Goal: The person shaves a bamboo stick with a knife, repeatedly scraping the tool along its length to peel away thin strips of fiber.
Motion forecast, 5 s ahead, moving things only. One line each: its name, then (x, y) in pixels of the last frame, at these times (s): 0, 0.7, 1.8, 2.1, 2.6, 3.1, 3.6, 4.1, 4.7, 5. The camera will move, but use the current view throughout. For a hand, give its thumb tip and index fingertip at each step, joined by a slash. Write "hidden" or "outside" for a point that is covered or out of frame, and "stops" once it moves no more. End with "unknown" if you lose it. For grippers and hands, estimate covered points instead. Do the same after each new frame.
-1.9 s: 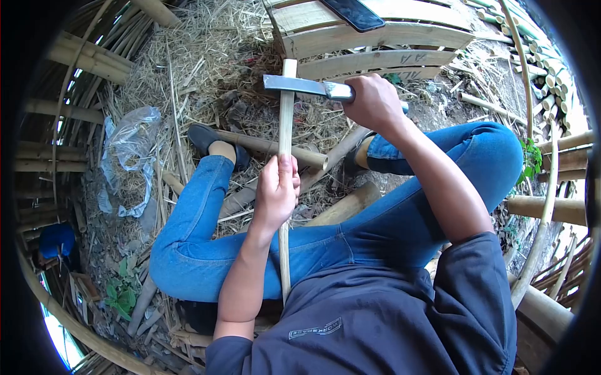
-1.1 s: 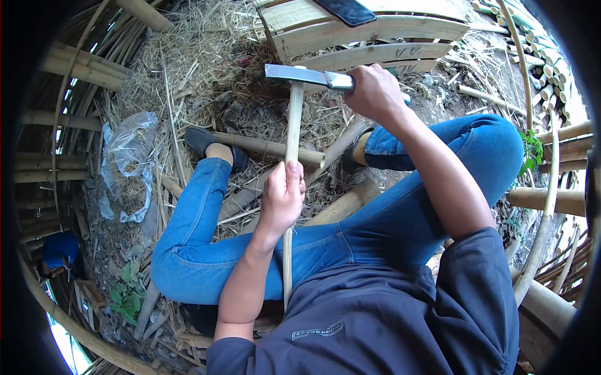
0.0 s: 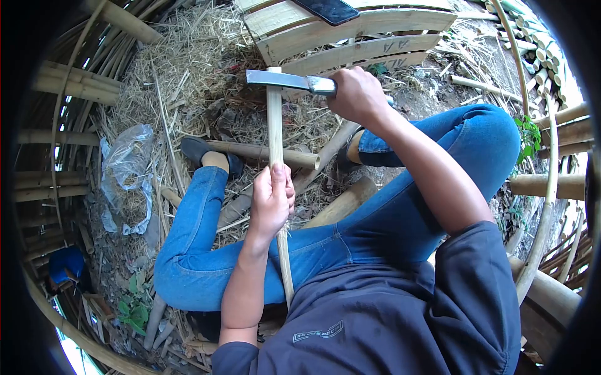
pale flat bamboo stick: (278, 182) (282, 186) (285, 183) (283, 181) (279, 183) (289, 185) (262, 179) (273, 179) (280, 181) (268, 179)
square-tipped steel knife: (308, 83) (308, 93) (310, 97) (319, 69) (298, 115) (318, 75) (293, 114) (304, 101) (318, 69) (295, 130)
left hand: (277, 161)/(287, 179) (282, 165)/(291, 181) (290, 163)/(294, 176) (287, 163)/(293, 178) (284, 163)/(290, 176) (297, 171)/(300, 182) (259, 156)/(272, 170) (274, 162)/(283, 178) (276, 162)/(289, 178) (258, 158)/(274, 175)
right hand: (334, 93)/(335, 89) (336, 103)/(336, 100) (336, 104)/(338, 102) (339, 85)/(346, 83) (327, 117)/(325, 114) (345, 90)/(348, 88) (303, 126)/(305, 116) (331, 108)/(330, 103) (338, 83)/(338, 79) (323, 128)/(322, 123)

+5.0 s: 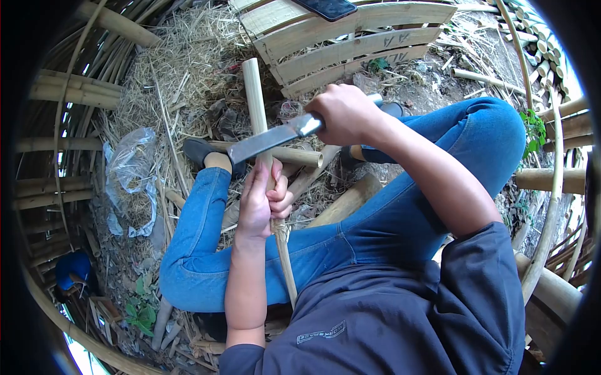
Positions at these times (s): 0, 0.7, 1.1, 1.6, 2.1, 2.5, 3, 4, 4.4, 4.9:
pale flat bamboo stick: (269, 180) (269, 181) (273, 181) (275, 182) (263, 184) (258, 186) (266, 186) (259, 187) (263, 186) (268, 188)
square-tipped steel knife: (295, 129) (295, 131) (303, 93) (309, 79) (301, 82) (284, 131) (291, 133) (286, 141) (289, 142) (300, 102)
left hand: (257, 160)/(275, 176) (263, 159)/(275, 177) (267, 159)/(279, 178) (269, 159)/(285, 179) (256, 155)/(271, 158) (239, 158)/(259, 169) (253, 159)/(271, 175) (249, 160)/(267, 169) (253, 162)/(270, 173) (260, 168)/(277, 184)
right hand: (324, 126)/(322, 121) (323, 125)/(322, 119) (333, 97)/(331, 93) (316, 91)/(330, 93) (305, 102)/(314, 102) (308, 136)/(307, 128) (318, 132)/(315, 126) (315, 143)/(312, 138) (318, 138)/(316, 134) (327, 106)/(324, 101)

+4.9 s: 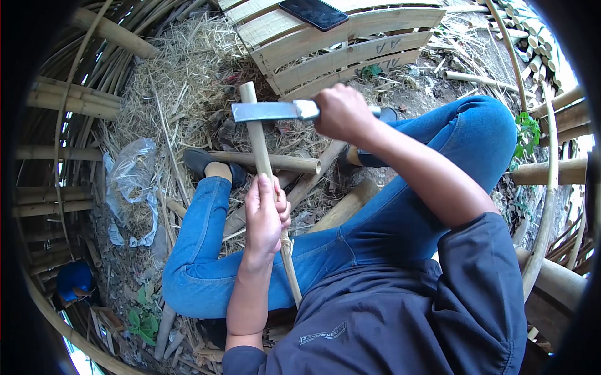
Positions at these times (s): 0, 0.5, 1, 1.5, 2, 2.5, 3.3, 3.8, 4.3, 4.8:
pale flat bamboo stick: (269, 192) (283, 191) (268, 192) (278, 191) (292, 193) (263, 192) (268, 192) (279, 192) (263, 191) (262, 192)
square-tipped steel knife: (297, 110) (315, 76) (286, 144) (298, 105) (316, 73) (283, 155) (289, 147) (303, 94) (283, 151) (284, 168)
left hand: (261, 173)/(277, 188) (277, 175)/(293, 191) (267, 172)/(278, 182) (279, 179)/(289, 192) (294, 185)/(304, 198) (252, 169)/(268, 179) (258, 171)/(276, 184) (272, 175)/(288, 191) (246, 169)/(266, 175) (251, 175)/(270, 189)
right hand: (323, 113)/(319, 108) (334, 87)/(338, 85) (313, 142)/(312, 138) (327, 108)/(326, 105) (339, 86)/(341, 85) (312, 152)/(313, 147) (316, 141)/(317, 136) (328, 101)/(327, 94) (307, 153)/(306, 146) (309, 166)/(309, 158)

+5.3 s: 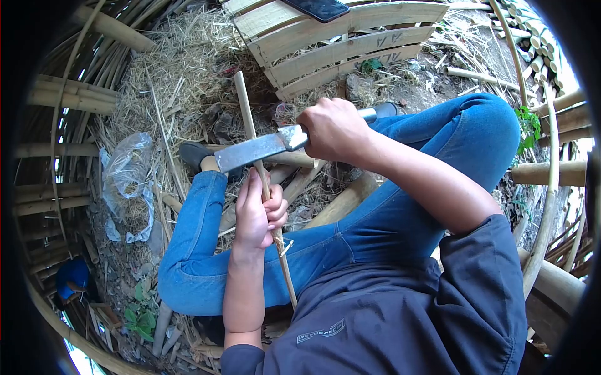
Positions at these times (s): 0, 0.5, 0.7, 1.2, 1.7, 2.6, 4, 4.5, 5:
pale flat bamboo stick: (265, 187) (303, 187) (278, 189) (257, 187) (255, 188) (276, 184) (276, 183) (265, 185) (271, 186)
square-tipped steel knife: (283, 141) (312, 73) (316, 65) (284, 138) (279, 156) (296, 101) (286, 136) (287, 146) (291, 127)
left hand: (251, 168)/(270, 176) (296, 182)/(310, 200) (266, 171)/(282, 183) (240, 163)/(257, 165) (246, 164)/(257, 168) (277, 175)/(277, 184) (269, 162)/(290, 174) (270, 169)/(270, 169) (275, 176)/(274, 181)
right hand: (315, 137)/(313, 132) (337, 83)/(339, 81) (323, 81)/(335, 84) (301, 150)/(316, 138) (305, 160)/(312, 150) (324, 107)/(325, 103) (317, 137)/(316, 130) (313, 139)/(320, 136) (321, 121)/(320, 117)

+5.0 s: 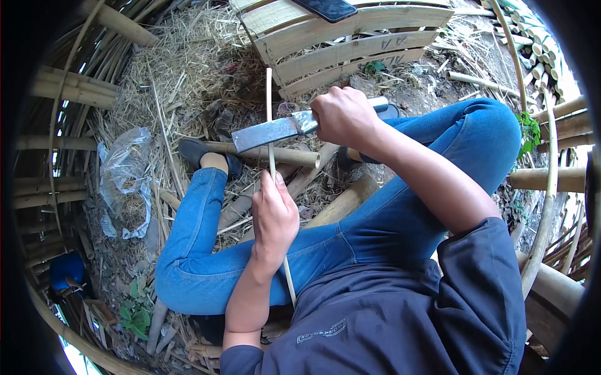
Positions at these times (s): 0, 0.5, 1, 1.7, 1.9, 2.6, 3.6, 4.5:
pale flat bamboo stick: (274, 184) (298, 188) (280, 186) (273, 183) (274, 183) (275, 180) (272, 179) (274, 185)
square-tipped steel knife: (296, 125) (324, 78) (318, 86) (323, 79) (334, 61) (290, 124) (285, 140) (314, 72)
left hand: (279, 174)/(278, 179) (304, 183)/(303, 188) (281, 172)/(290, 183) (274, 168)/(282, 179) (275, 169)/(286, 181) (272, 165)/(283, 179) (275, 166)/(285, 182) (276, 168)/(284, 184)
right hand: (326, 120)/(326, 116) (346, 96)/(355, 89) (346, 97)/(348, 86) (363, 84)/(358, 74) (361, 72)/(368, 55) (322, 135)/(332, 124) (318, 131)/(320, 130) (339, 84)/(341, 79)

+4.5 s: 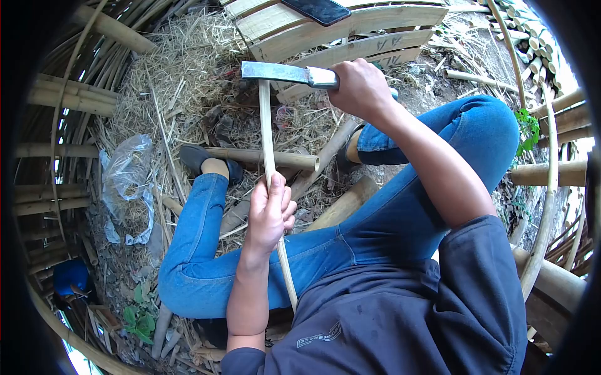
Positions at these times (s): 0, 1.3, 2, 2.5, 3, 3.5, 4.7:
pale flat bamboo stick: (272, 189) (278, 185) (270, 186) (278, 187) (259, 188) (265, 190) (271, 188)
square-tipped steel knife: (309, 76) (309, 81) (295, 111) (312, 67) (279, 143) (287, 141) (293, 147)
left hand: (274, 173)/(283, 188) (275, 172)/(288, 192) (267, 172)/(280, 194) (272, 173)/(288, 195) (251, 169)/(268, 179) (267, 177)/(276, 187) (273, 176)/(281, 182)
right hand: (334, 87)/(336, 83) (332, 94)/(328, 89) (326, 113)/(326, 110) (333, 81)/(343, 80) (314, 146)/(317, 138) (317, 135)/(318, 130) (321, 144)/(320, 136)

